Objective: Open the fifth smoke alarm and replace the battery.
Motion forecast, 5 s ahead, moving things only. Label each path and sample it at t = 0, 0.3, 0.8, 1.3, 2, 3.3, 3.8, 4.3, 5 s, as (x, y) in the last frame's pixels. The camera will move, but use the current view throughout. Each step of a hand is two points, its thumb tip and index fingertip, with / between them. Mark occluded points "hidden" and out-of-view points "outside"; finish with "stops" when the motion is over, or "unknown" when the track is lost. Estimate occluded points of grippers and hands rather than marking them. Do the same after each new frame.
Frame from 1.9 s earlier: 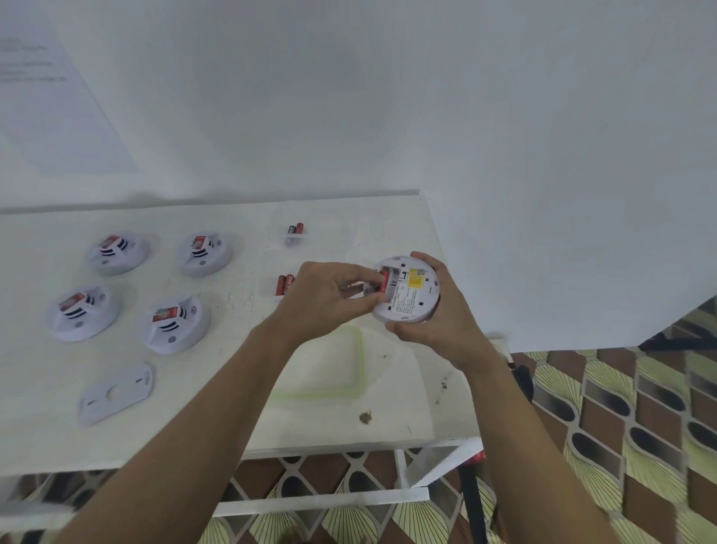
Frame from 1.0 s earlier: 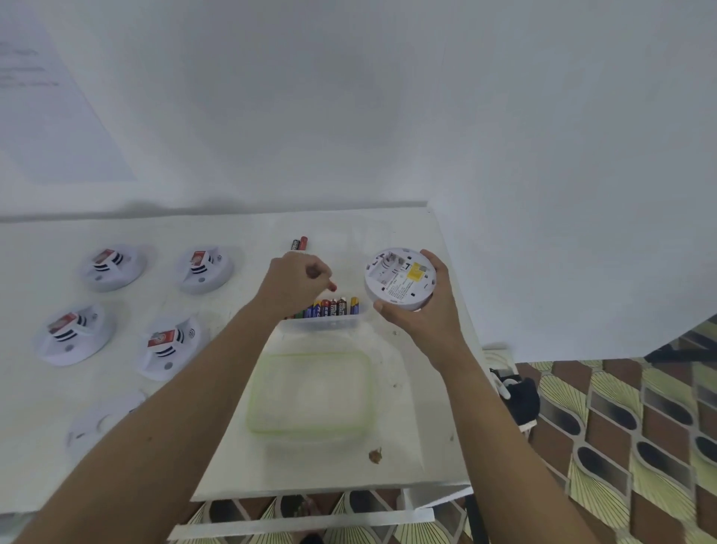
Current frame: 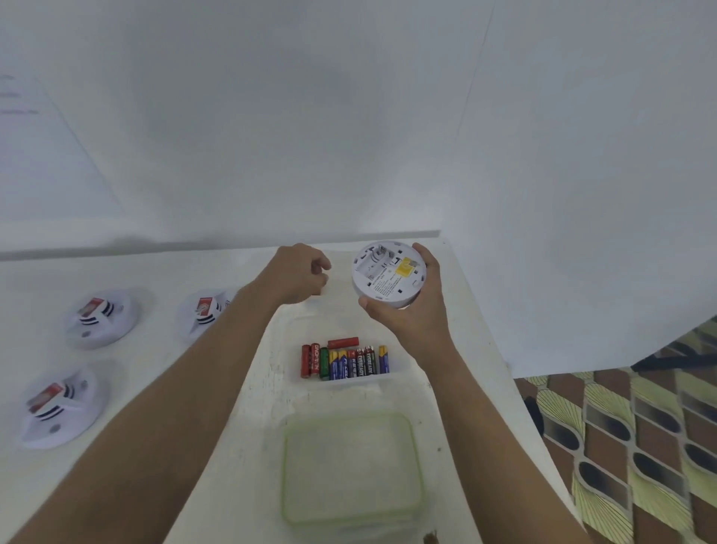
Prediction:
white round smoke alarm: (389, 273) (388, 271) (393, 275) (396, 275) (388, 285) stops
red battery: hidden hidden hidden (361, 241) (373, 276) (369, 280) (374, 279) stops
left hand: (322, 274)/(326, 266) (331, 288)/(323, 276) (343, 266)/(348, 264) (364, 245)/(364, 233) (371, 260)/(378, 255) (368, 261)/(366, 248) (377, 266)/(380, 272) (361, 260)/(371, 255) (314, 293)/(314, 283)
right hand: (364, 307)/(405, 251) (365, 301)/(407, 248) (369, 303)/(413, 250) (372, 303)/(412, 252) (373, 318)/(400, 258) (370, 315)/(399, 255) (372, 313)/(401, 253) (373, 319)/(403, 255) (373, 322)/(403, 259)

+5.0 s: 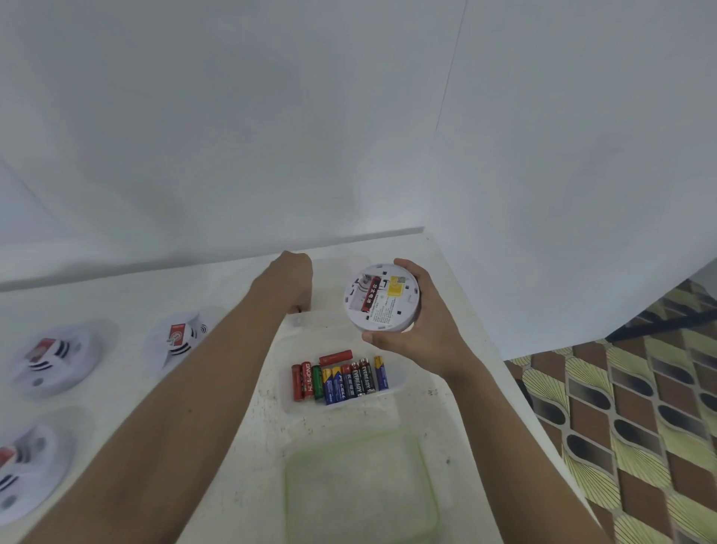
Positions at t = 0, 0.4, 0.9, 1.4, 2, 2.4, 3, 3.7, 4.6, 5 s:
white round smoke alarm: (382, 298) (384, 298) (388, 300) (390, 300) (391, 298) (390, 299) (387, 308) (348, 367) (191, 501) outside
red battery: (371, 294) (372, 293) (377, 294) (377, 294) (378, 293) (377, 294) (373, 303) (332, 362) (166, 502) outside
black battery: hidden hidden (336, 272) (341, 284) (361, 287) (360, 293) (363, 302) (321, 359) (148, 508) outside
white smoke alarm mounting plate: (139, 454) (139, 454) (139, 454) (139, 454) (139, 454) (139, 454) (139, 454) (139, 454) outside outside
left hand: (298, 308)/(298, 298) (293, 307)/(297, 303) (340, 272)/(356, 264) (365, 284)/(367, 284) (359, 289)/(371, 278) (360, 296)/(377, 287) (357, 305)/(376, 301) (298, 363)/(311, 348) outside outside
right hand: (368, 338)/(393, 267) (370, 337)/(394, 267) (372, 339)/(400, 269) (373, 338)/(402, 268) (375, 336)/(403, 267) (374, 336)/(401, 267) (371, 346)/(398, 276) (333, 423)/(361, 331) outside/(200, 449) outside/(118, 510)

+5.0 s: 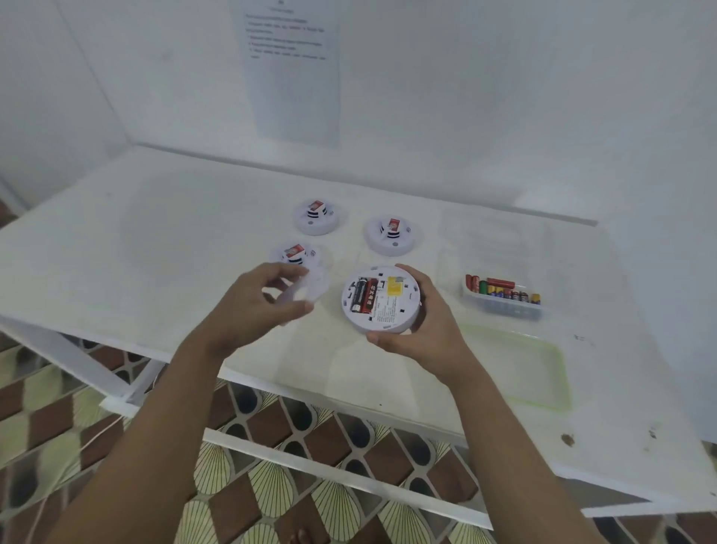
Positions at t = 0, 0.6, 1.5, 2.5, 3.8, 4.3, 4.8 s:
white round smoke alarm: (381, 299) (330, 308) (341, 302) (351, 289) (314, 277) (306, 277) (295, 279)
white smoke alarm mounting plate: (303, 288) (325, 296) (337, 294) (350, 280) hidden hidden hidden
left hand: (310, 303)/(307, 272) (327, 317)/(330, 269) (340, 312)/(342, 268) (323, 299)/(332, 278) (322, 297)/(299, 245) (313, 300)/(291, 247) (303, 301)/(281, 248)
right hand: (371, 342)/(390, 276) (318, 344)/(339, 269) (341, 334)/(345, 268) (344, 314)/(359, 254) (346, 274)/(343, 248) (335, 274)/(335, 251) (323, 277)/(323, 252)

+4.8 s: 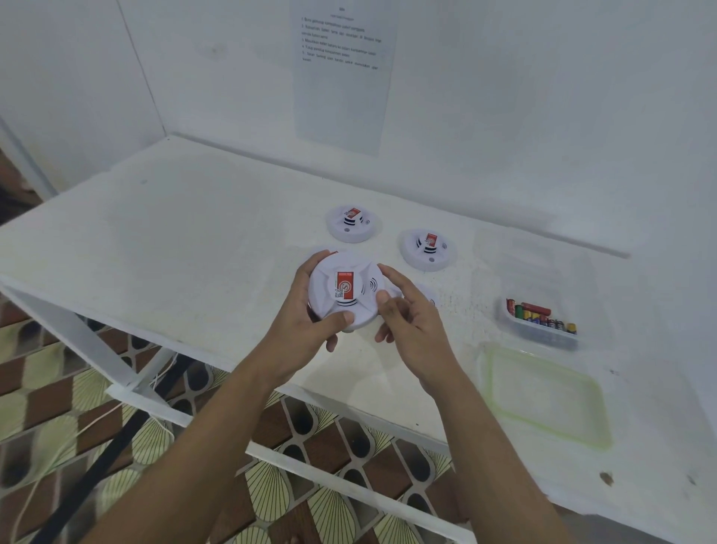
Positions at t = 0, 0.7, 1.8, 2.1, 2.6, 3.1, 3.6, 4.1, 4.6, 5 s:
white round smoke alarm: (346, 289) (300, 285) (284, 250) (291, 229) (291, 213) (277, 208) (277, 216) (279, 226) (284, 230) (284, 230)
left hand: (353, 313)/(333, 256) (291, 308)/(280, 248) (277, 269)/(260, 223) (290, 244)/(269, 205) (288, 224)/(256, 180) (269, 221)/(258, 188) (270, 223)/(266, 198) (267, 225)/(270, 222) (288, 212)/(294, 192) (419, 274)/(430, 261)
right hand: (378, 291)/(376, 265) (331, 286)/(326, 259) (310, 249)/(308, 226) (318, 226)/(316, 206) (318, 213)/(316, 193) (301, 212)/(301, 194) (296, 219)/(294, 207) (300, 232)/(300, 235) (323, 213)/(325, 195) (466, 289)/(464, 264)

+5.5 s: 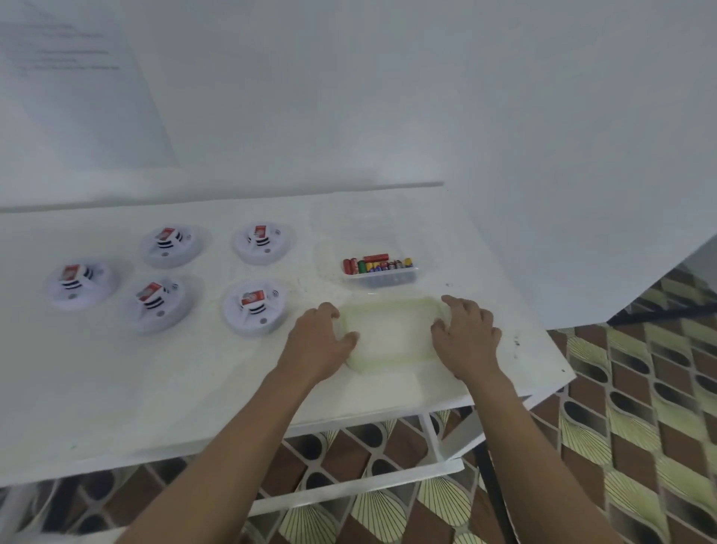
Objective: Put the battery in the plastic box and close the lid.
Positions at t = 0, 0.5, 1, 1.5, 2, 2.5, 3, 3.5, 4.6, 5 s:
clear lid with green rim: (393, 331) (388, 324) (370, 271) (353, 252) (380, 250) (371, 262) (370, 263) (370, 264) (433, 267) (434, 268)
clear plastic box of batteries: (379, 265) (379, 265) (379, 265) (379, 265) (379, 265) (379, 265) (379, 265) (379, 265) (442, 267) (443, 267)
left hand: (358, 331)/(337, 312) (348, 317)/(334, 292) (307, 260)/(302, 236) (281, 242)/(284, 246) (345, 234)/(332, 212) (340, 234)/(331, 237) (340, 230)/(329, 238) (356, 245)/(328, 228) (453, 260)/(412, 243) (441, 246)/(412, 225)
right hand: (439, 321)/(445, 297) (440, 315)/(444, 296) (427, 267)/(437, 241) (411, 251)/(405, 226) (429, 233)/(432, 213) (419, 226)/(413, 220) (420, 229)/(411, 224) (419, 232)/(408, 226) (468, 240)/(466, 237) (469, 236)/(470, 222)

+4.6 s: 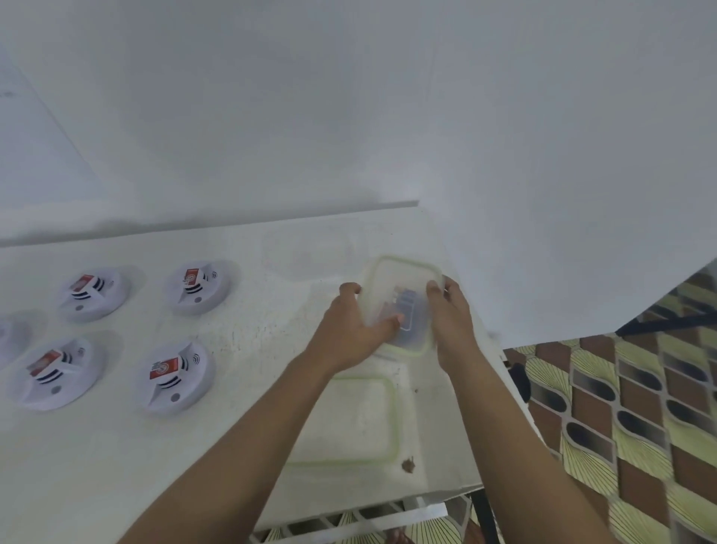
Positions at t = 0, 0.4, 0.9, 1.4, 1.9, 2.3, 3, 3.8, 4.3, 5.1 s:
clear lid with green rim: (400, 304) (402, 305) (402, 308) (415, 311) (405, 320) (403, 321) (404, 324) (406, 310) stops
clear plastic box of batteries: (400, 315) (399, 316) (399, 319) (411, 319) (401, 327) (400, 328) (401, 332) (404, 319) stops
left hand: (404, 317)/(364, 288) (393, 297)/(364, 266) (394, 296)/(365, 266) (394, 280)/(365, 260) (391, 293)/(378, 264) (387, 291)/(378, 268) (398, 303)/(390, 282) (400, 291)/(369, 259) (396, 292)/(365, 258) (414, 305)/(377, 310)
right hand: (430, 284)/(430, 276) (428, 281)/(432, 263) (431, 281)/(440, 261) (448, 294)/(445, 293) (442, 296)/(440, 287) (446, 315)/(451, 301) (454, 298)/(451, 286) (427, 286)/(434, 270) (430, 285)/(435, 269) (433, 272)/(429, 272)

